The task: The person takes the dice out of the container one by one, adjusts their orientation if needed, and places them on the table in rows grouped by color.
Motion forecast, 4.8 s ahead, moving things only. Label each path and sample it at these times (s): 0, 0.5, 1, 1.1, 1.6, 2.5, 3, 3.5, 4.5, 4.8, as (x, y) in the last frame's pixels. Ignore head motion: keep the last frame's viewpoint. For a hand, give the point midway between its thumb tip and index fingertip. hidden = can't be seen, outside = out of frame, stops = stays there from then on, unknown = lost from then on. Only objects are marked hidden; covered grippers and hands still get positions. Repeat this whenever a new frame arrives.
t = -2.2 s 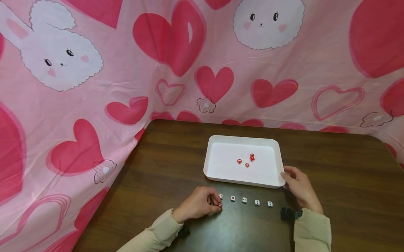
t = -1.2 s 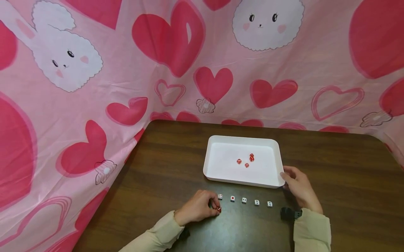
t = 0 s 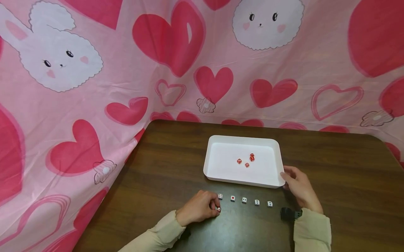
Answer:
left hand: (219, 215) (219, 215) (216, 210) (215, 207) (209, 193) (221, 179) (233, 169) (243, 152) (242, 154) (240, 159)

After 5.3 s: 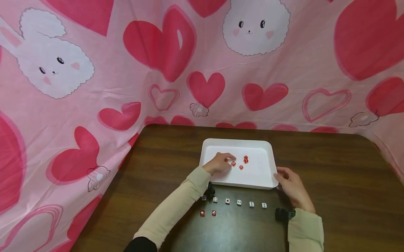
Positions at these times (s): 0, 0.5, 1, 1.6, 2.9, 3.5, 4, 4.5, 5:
red translucent die: (234, 164) (233, 165) (233, 166) (232, 167) (229, 162) (226, 160) (226, 161) (225, 165) (225, 170)
left hand: (233, 166) (234, 169) (234, 170) (233, 170) (230, 165) (228, 163) (228, 163) (228, 168) (226, 172)

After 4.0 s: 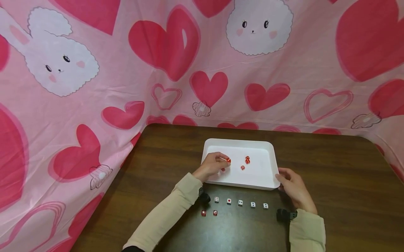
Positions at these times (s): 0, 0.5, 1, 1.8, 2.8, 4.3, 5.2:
red translucent die: (229, 161) (228, 165) (228, 169) (227, 179) (227, 199) (227, 210) (229, 210)
left hand: (230, 163) (230, 168) (229, 172) (229, 183) (228, 204) (227, 215) (230, 216)

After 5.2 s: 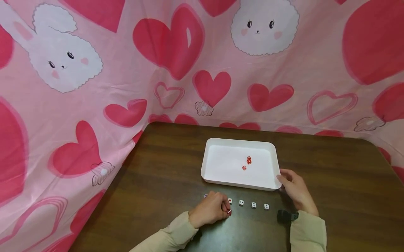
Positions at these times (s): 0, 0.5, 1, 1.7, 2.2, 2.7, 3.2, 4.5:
left hand: (230, 217) (229, 217) (229, 217) (232, 201) (233, 175) (241, 159) (247, 152) (245, 174)

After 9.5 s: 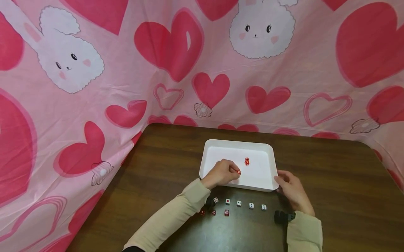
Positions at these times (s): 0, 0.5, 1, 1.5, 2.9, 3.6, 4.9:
red translucent die: (239, 172) (239, 177) (240, 183) (238, 192) (238, 209) (238, 212) (238, 214)
left hand: (240, 177) (240, 181) (242, 188) (240, 197) (240, 215) (240, 217) (240, 219)

